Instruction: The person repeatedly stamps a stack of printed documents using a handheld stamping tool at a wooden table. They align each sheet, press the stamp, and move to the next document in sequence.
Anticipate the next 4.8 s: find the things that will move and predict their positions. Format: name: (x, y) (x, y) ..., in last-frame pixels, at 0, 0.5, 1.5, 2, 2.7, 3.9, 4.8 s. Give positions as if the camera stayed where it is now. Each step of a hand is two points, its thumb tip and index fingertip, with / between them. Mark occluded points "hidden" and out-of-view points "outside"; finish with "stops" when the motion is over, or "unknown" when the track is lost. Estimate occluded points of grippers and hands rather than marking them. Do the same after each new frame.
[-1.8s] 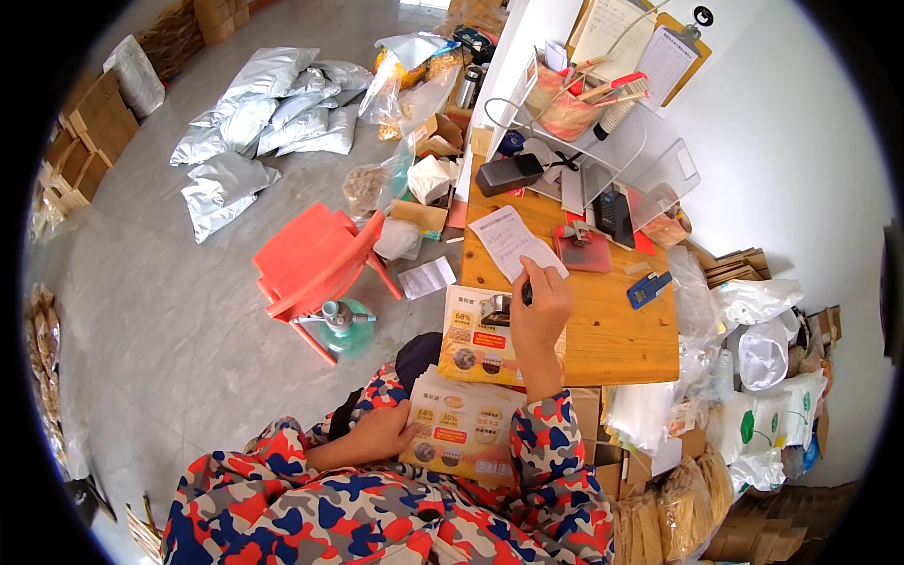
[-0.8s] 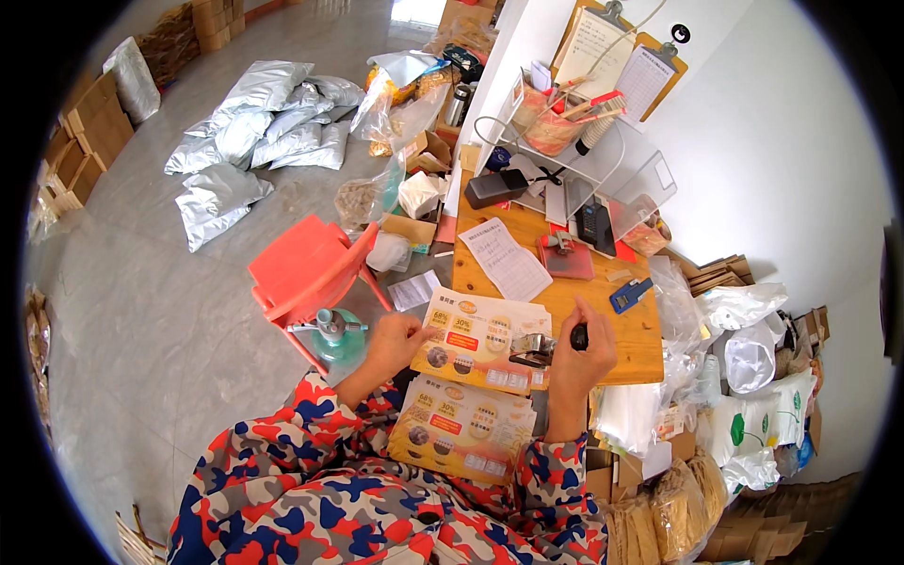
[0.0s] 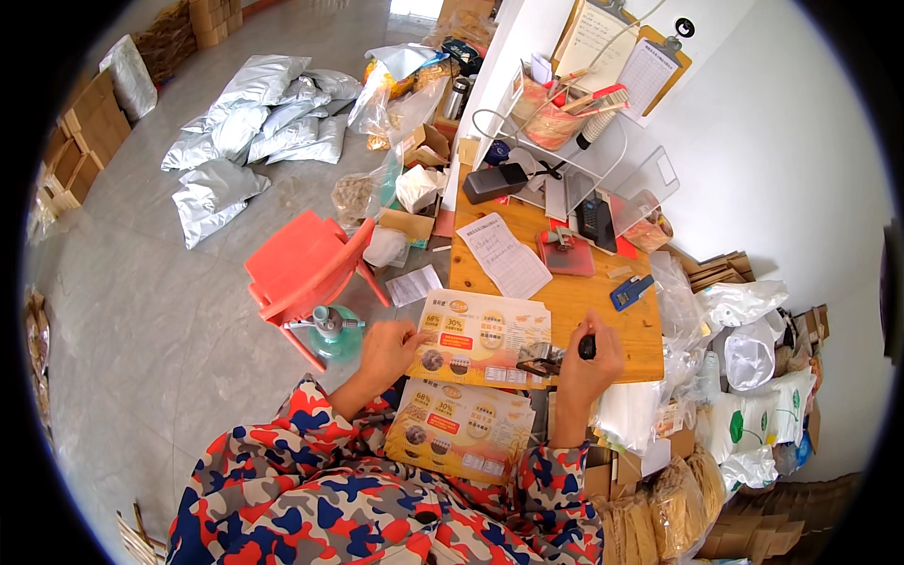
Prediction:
metal hand stamp with black handle: (554, 356) (553, 357) (474, 312) (537, 318) (492, 310) (552, 372) (552, 375)
yellow printed sheet: (479, 340) (476, 340) (456, 430) (456, 430) hidden hidden hidden
yellow printed sheet: hidden hidden (474, 343) (481, 340) (447, 420) (461, 428) hidden
yellow printed sheet: hidden hidden hidden hidden (485, 338) (485, 338) (460, 429)
left hand: (426, 334)/(412, 342) (420, 339)/(412, 343) (428, 335)/(416, 342) (432, 333)/(425, 344) (397, 420)/(397, 412) (435, 334)/(421, 341) (422, 336)/(414, 339)
right hand: (586, 324)/(590, 312) (585, 327)/(588, 318) (486, 292)/(488, 277) (569, 284)/(577, 265) (511, 280)/(510, 266) (591, 339)/(593, 330) (584, 347)/(588, 337)

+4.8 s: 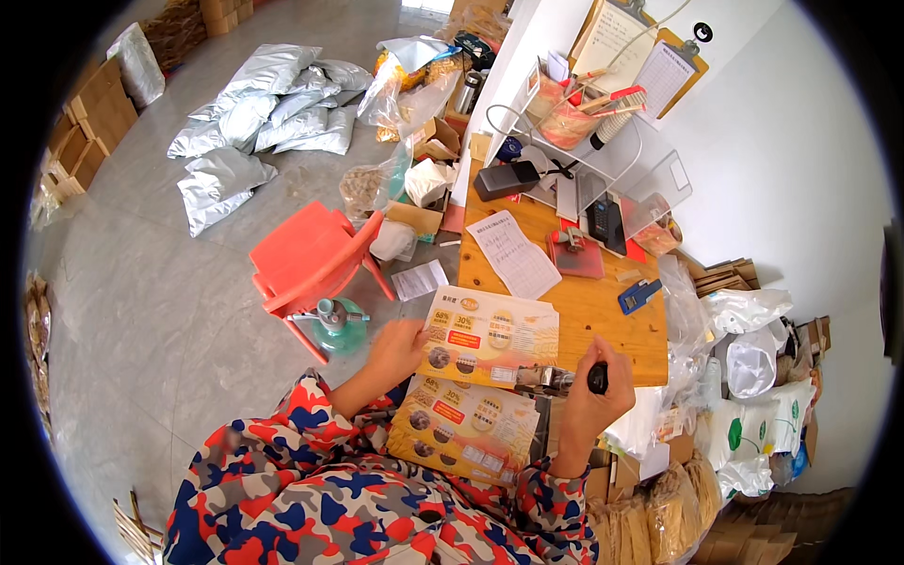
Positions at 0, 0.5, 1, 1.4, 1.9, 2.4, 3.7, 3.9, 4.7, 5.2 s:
metal hand stamp with black handle: (559, 379) (549, 360) (475, 313) (504, 312) (552, 327) (498, 305) (558, 325) (514, 310) (538, 323) (557, 360)
yellow printed sheet: (483, 339) (469, 397) (454, 433) (454, 433) hidden hidden hidden hidden hidden hidden
yellow printed sheet: hidden (474, 338) (474, 338) (475, 346) (469, 377) (456, 425) hidden hidden hidden hidden
yellow printed sheet: hidden hidden hidden hidden (490, 327) (490, 327) (472, 391) (459, 428) stops
left hand: (428, 333)/(419, 336) (412, 390)/(409, 386) (405, 375)/(392, 375) (435, 336)/(424, 345) (425, 360)/(426, 360) (408, 423)/(395, 416) (420, 381)/(417, 382) (416, 421)/(403, 410) (441, 328)/(432, 339) (431, 330)/(424, 334)
right hand: (592, 351)/(597, 341) (580, 325)/(585, 314) (494, 286)/(496, 269) (531, 281)/(535, 265) (586, 293)/(590, 279) (516, 276)/(518, 260) (593, 288)/(595, 274) (538, 275)/(540, 259) (572, 289)/(574, 272) (592, 331)/(594, 316)

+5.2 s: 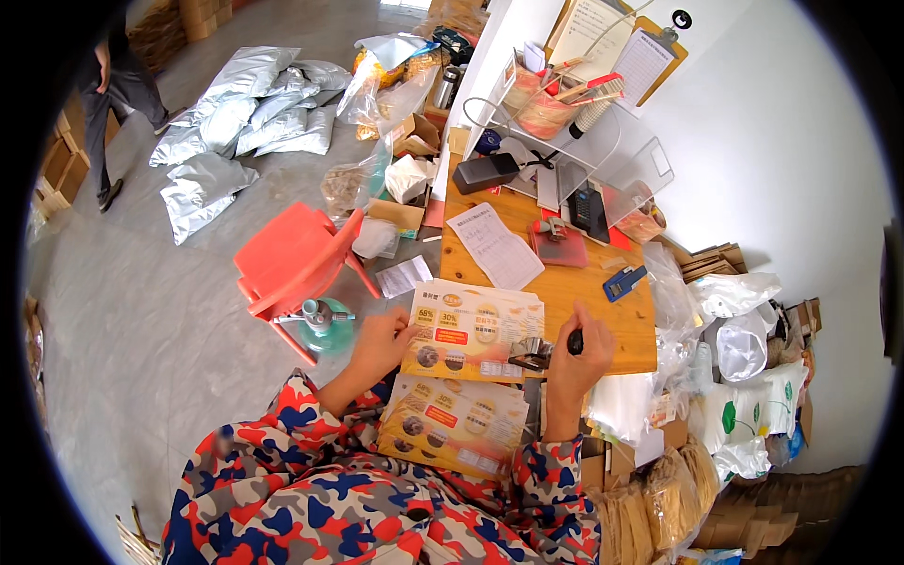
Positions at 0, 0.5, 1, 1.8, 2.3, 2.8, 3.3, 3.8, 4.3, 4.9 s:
metal hand stamp with black handle: (544, 350) (540, 357) (538, 358) (555, 353) (497, 310) (470, 304) (537, 342) (533, 327) (480, 299) (537, 330)
yellow printed sheet: (469, 333) (467, 339) (463, 341) (462, 338) (448, 422) (448, 424) (448, 424) hidden hidden hidden
yellow printed sheet: hidden hidden hidden hidden (471, 335) (472, 332) (473, 335) (452, 408) (447, 422) (447, 422)
left hand: (416, 326)/(410, 330) (411, 328)/(405, 330) (411, 327)/(401, 332) (402, 334)/(394, 335) (407, 399)/(385, 402) (429, 327)/(417, 332) (424, 326)/(417, 331) (404, 394)/(402, 389) (397, 367)/(384, 366) (433, 328)/(421, 338)
right hand: (578, 319)/(579, 305) (568, 325)/(571, 313) (566, 326)/(569, 314) (587, 323)/(590, 311) (523, 277)/(526, 260) (488, 283)/(493, 265) (571, 309)/(574, 293) (560, 294)/(565, 280) (499, 274)/(499, 258) (570, 299)/(574, 283)

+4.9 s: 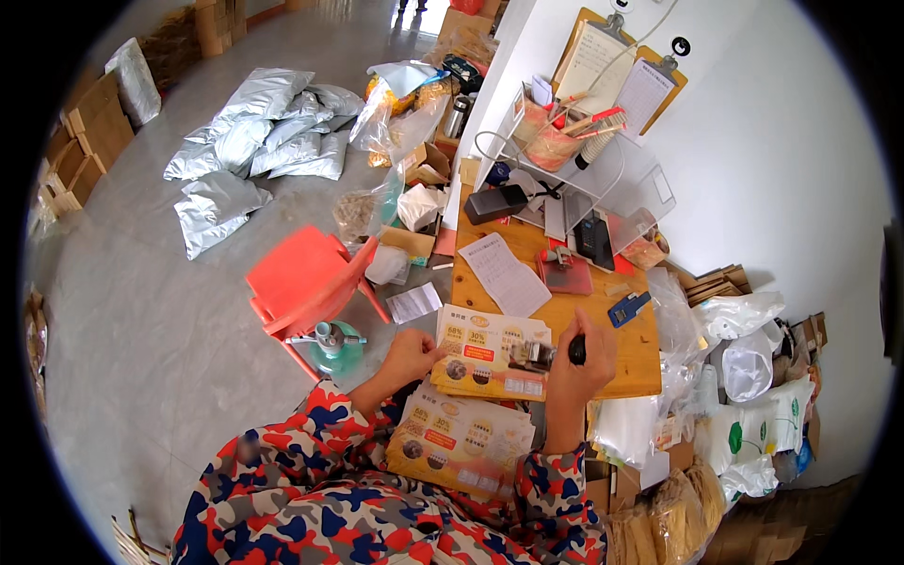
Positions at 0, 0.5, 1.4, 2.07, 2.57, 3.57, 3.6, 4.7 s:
metal hand stamp with black handle: (545, 355) (546, 378) (504, 325) (540, 326) (548, 378) (490, 324) (488, 324) (554, 381)
yellow printed sheet: (490, 355) (486, 352) (457, 437) (460, 441) (460, 441) hidden hidden hidden
yellow printed sheet: hidden hidden (492, 352) (493, 353) (489, 353) (455, 438) stops
left hand: (445, 352)/(432, 361) (430, 349)/(427, 347) (415, 439)/(405, 434) (447, 348)/(430, 359) (439, 348)/(429, 354) (429, 368)/(414, 373) (431, 362)/(418, 368) (429, 343)/(423, 346)
right hand: (577, 325)/(580, 310) (579, 346)/(583, 334) (526, 293)/(527, 280) (573, 299)/(578, 284) (584, 346)/(589, 330) (509, 295)/(508, 282) (505, 298)/(503, 285) (586, 350)/(592, 338)

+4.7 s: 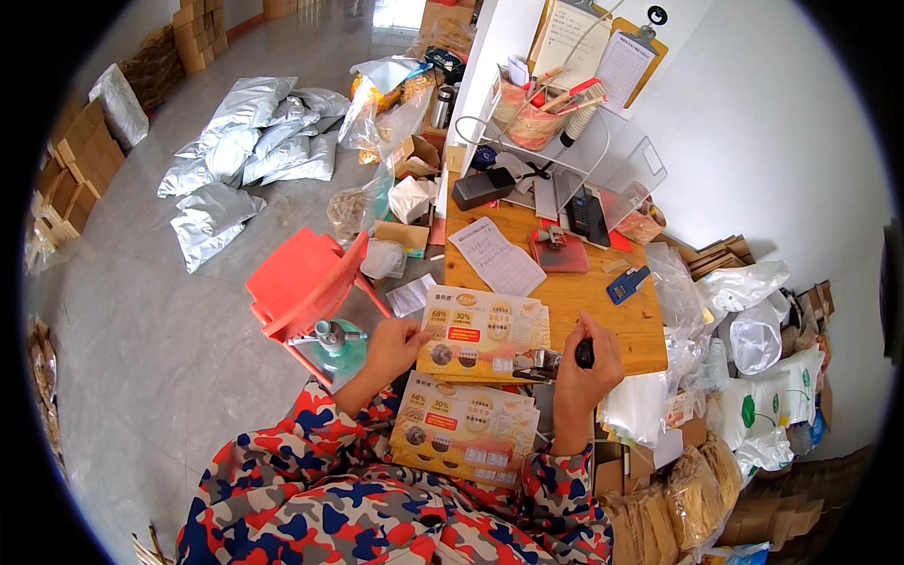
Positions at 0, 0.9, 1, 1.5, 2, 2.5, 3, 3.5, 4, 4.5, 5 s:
metal hand stamp with black handle: (549, 362) (487, 304) (484, 305) (532, 306) (559, 392) (537, 400) (537, 403) (535, 401) (531, 404) (546, 393) (495, 307)
yellow printed sheet: (482, 336) (456, 426) (453, 427) (456, 420) (460, 425) (460, 425) (460, 425) (460, 425) (460, 425) hidden hidden
yellow printed sheet: hidden (485, 336) (485, 336) (485, 336) (485, 336) (485, 336) (490, 339) (490, 336) (476, 340) (459, 402) (457, 431)
left hand: (425, 334)/(419, 338) (408, 431)/(400, 426) (404, 428)/(399, 420) (406, 424)/(402, 421) (440, 419)/(422, 412) outside (450, 335)/(428, 343) (448, 338)/(433, 338) (433, 337)/(424, 334) (415, 404)/(412, 412) (430, 352)/(419, 342)
right hand: (580, 328)/(584, 314) (504, 272)/(502, 259) (499, 273)/(499, 260) (564, 278)/(567, 262) (596, 362)/(599, 352) (571, 369)/(572, 360) (571, 373)/(573, 362) (565, 374)/(569, 364) (556, 376)/(561, 365) (577, 363)/(580, 356) (511, 274)/(512, 261)

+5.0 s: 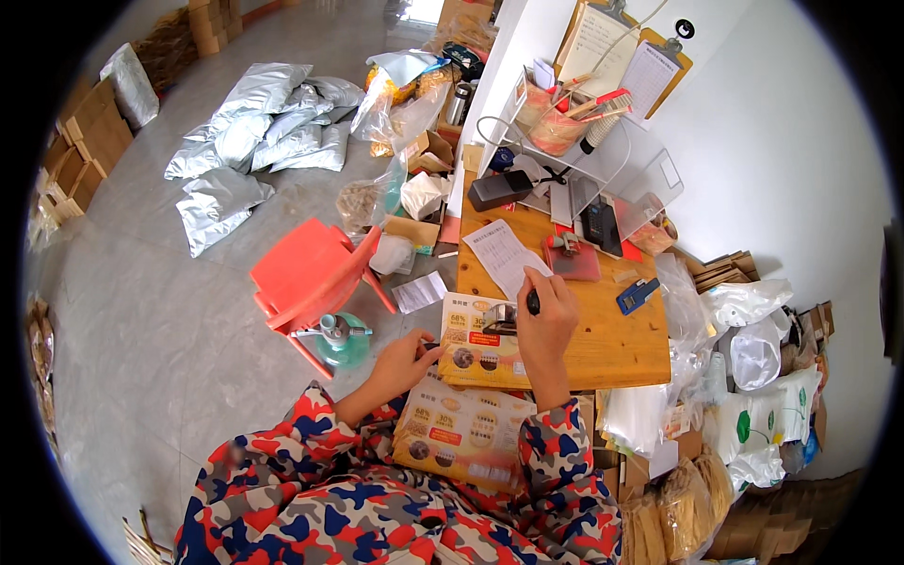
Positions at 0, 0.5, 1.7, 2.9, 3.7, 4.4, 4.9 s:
metal hand stamp with black handle: (510, 314) (490, 309) (528, 338) (499, 311) (558, 358) (499, 323) (519, 319)
yellow printed sheet: (496, 340) (495, 343) (466, 423) (465, 438) (465, 438) hidden hidden
yellow printed sheet: hidden hidden (492, 347) (498, 341) (488, 360) (459, 440) (459, 440)
left hand: (439, 354)/(428, 343) (452, 347)/(438, 340) (411, 422)/(405, 424) (449, 349)/(428, 355) (427, 350)/(416, 356) (406, 395)/(390, 395) (445, 344)/(433, 351)
right hand: (528, 282)/(530, 269) (502, 287)/(504, 270) (550, 306)/(554, 291) (512, 294)/(514, 277) (584, 335)/(591, 315) (519, 301)/(522, 282) (543, 292)/(547, 273)

